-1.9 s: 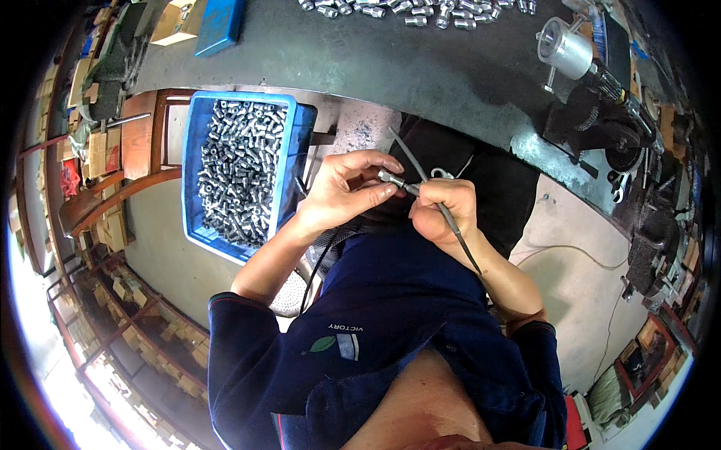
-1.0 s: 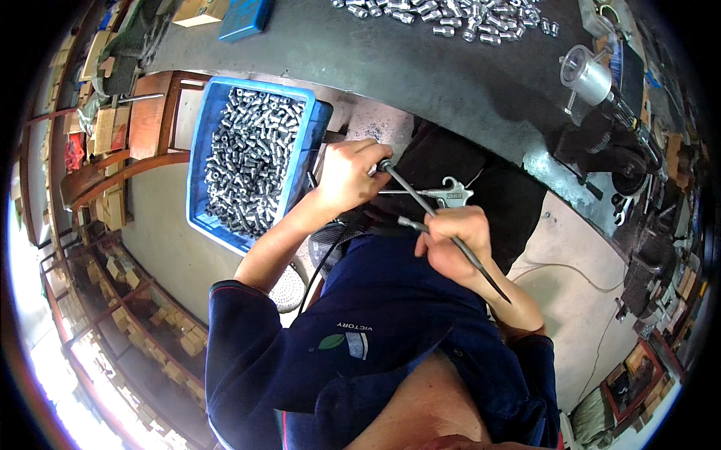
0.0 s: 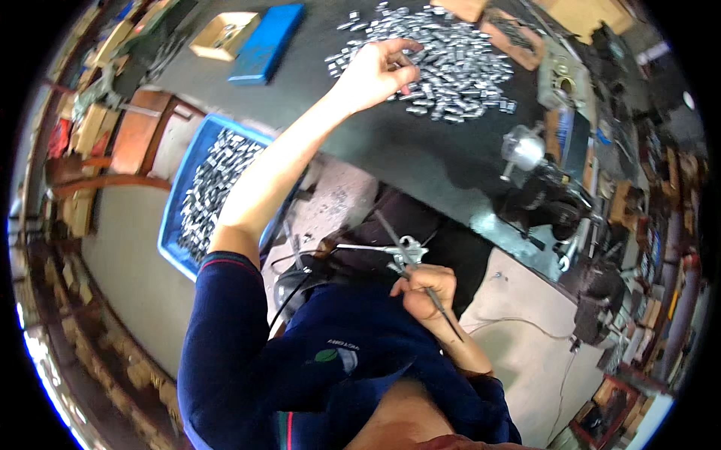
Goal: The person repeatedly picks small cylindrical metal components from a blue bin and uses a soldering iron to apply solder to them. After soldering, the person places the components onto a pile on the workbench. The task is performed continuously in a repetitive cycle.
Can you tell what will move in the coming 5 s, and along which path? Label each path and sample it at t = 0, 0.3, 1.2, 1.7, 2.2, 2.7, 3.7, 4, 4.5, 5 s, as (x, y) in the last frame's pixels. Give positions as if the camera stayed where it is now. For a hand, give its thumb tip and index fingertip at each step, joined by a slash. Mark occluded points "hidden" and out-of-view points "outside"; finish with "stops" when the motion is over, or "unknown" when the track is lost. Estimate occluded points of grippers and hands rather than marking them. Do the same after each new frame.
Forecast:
long thin metal file: (419, 276) (414, 272) (466, 213) (420, 264) (399, 267) (406, 261) (396, 259) (428, 269) (421, 278) (425, 272)
short metal plug gauge: (398, 270) (397, 270) (451, 201) (400, 261) (374, 250) (385, 249) (361, 241) (409, 271) (396, 275) (405, 270)
small cylindrical metal fitting: (403, 61) (415, 77) (448, 128) stops
small cylindrical metal fitting: hidden hidden (202, 188) (346, 209) (361, 242) (372, 234) (368, 225) (334, 176) (389, 151) (489, 128)
left hand: (414, 74)/(418, 54) (225, 151)/(225, 136) (211, 193)/(205, 187) (344, 222)/(349, 204) (360, 251)/(373, 239) (372, 249)/(377, 236) (360, 230)/(369, 213) (338, 181)/(338, 170) (396, 158)/(395, 146) (382, 98)/(385, 84)
right hand: (407, 282)/(421, 294) (401, 282)/(417, 291) (453, 212)/(458, 226) (409, 279)/(430, 283) (384, 273)/(402, 274) (388, 266)/(405, 271) (379, 261)/(391, 264) (418, 286)/(436, 291) (412, 292)/(425, 297) (414, 285)/(428, 293)

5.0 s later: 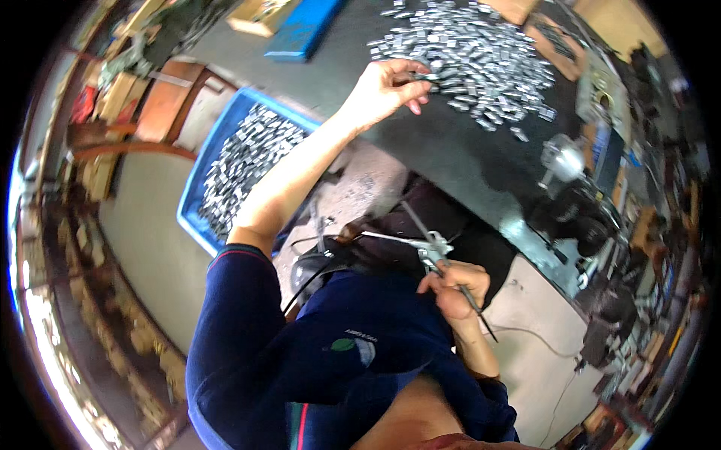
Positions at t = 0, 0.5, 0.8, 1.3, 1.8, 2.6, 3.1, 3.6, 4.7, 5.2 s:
long thin metal file: (449, 270) (439, 263) (438, 264) (432, 264) (435, 265) (431, 266) (435, 263) (437, 255) (439, 272) (427, 257)
short metal plug gauge: (430, 265) (424, 261) (422, 261) (416, 261) (419, 261) (410, 260) (411, 249) (415, 239) (418, 271) (398, 233)
small cylindrical metal fitting: hidden hidden hidden hidden hidden (291, 170) (384, 219) (403, 226) (379, 195) (397, 210)
left hand: (423, 88)/(427, 74) (244, 176)/(243, 165) (236, 177)/(230, 168) (246, 170)/(235, 168) (243, 178)/(237, 175) (285, 165)/(293, 162) (385, 201)/(391, 218) (406, 224)/(409, 215) (379, 205)/(386, 188) (394, 218)/(402, 200)
right hand: (437, 282)/(451, 292) (430, 275)/(443, 285) (428, 274)/(441, 285) (424, 273)/(434, 284) (424, 273)/(437, 283) (419, 274)/(432, 285) (421, 269)/(438, 274) (421, 260)/(434, 268) (432, 286)/(448, 294) (410, 257)/(425, 261)

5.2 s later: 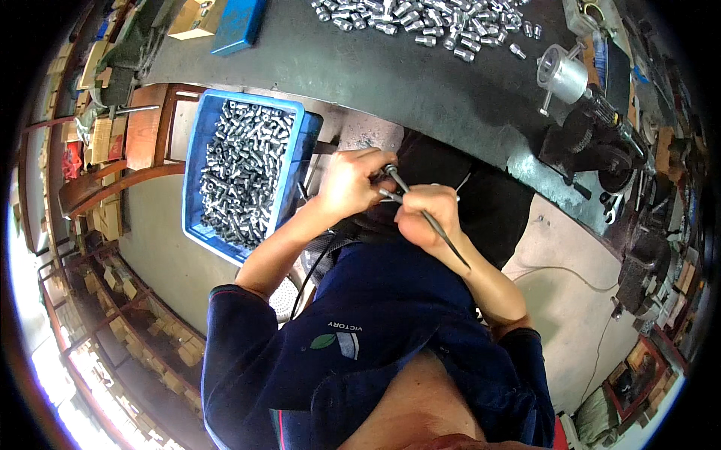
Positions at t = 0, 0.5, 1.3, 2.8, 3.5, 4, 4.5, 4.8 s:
long thin metal file: (428, 216) (445, 239) (445, 226) (433, 214) (440, 211) (440, 244) (452, 223) (471, 232)
short metal plug gauge: (391, 196) (420, 234) (426, 223) (401, 201) (413, 201) (414, 246) (426, 217) (448, 229)
small cylindrical metal fitting: (389, 170) (425, 98) (511, 49) stops
small cylindrical metal fitting: hidden hidden hidden (378, 193) (386, 182) (366, 169) (372, 148) (478, 87)
left hand: (386, 179)/(390, 158) (435, 106)/(431, 95) (232, 163)/(231, 150) (372, 173)/(388, 188) (396, 193)/(398, 183) (366, 178)/(372, 160) (372, 155)/(376, 143) (466, 95)/(466, 85)
right hand: (409, 220)/(427, 221) (431, 252)/(451, 261) (428, 249)/(454, 244) (419, 225)/(437, 228) (423, 220)/(441, 228) (434, 262)/(452, 265) (442, 233)/(459, 241) (459, 243)/(474, 255)

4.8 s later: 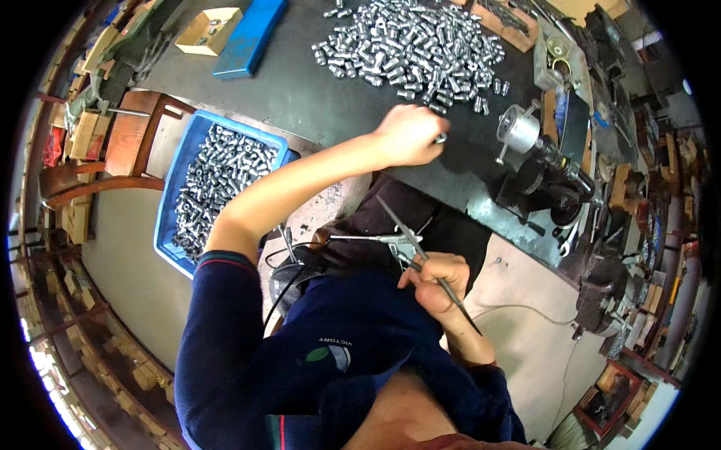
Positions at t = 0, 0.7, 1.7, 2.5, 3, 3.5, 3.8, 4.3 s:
long thin metal file: (429, 264) (418, 252) (407, 250) (411, 255) (401, 252) (416, 252) (404, 268) (405, 263)
short metal plug gauge: (409, 262) (403, 252) (391, 249) (386, 246) (373, 239) (385, 239) (382, 269) (379, 263)
small cylindrical metal fitting: (440, 137) (461, 105) stops
small cylindrical metal fitting: hidden hidden (188, 208) (349, 228) (344, 227) (363, 221) (336, 198) (339, 199)
left hand: (429, 144)/(430, 135) (201, 177)/(201, 169) (194, 208)/(185, 209) (344, 235)/(359, 226) (363, 245)/(371, 231) (369, 225)/(373, 218) (340, 204)/(343, 190) (341, 208)/(344, 192)
right hand: (419, 274)/(433, 285) (405, 266)/(426, 274) (396, 250)/(411, 271) (400, 257)/(414, 266) (391, 260)/(405, 264) (392, 254)/(410, 266) (401, 281)/(416, 287) (396, 280)/(411, 283)

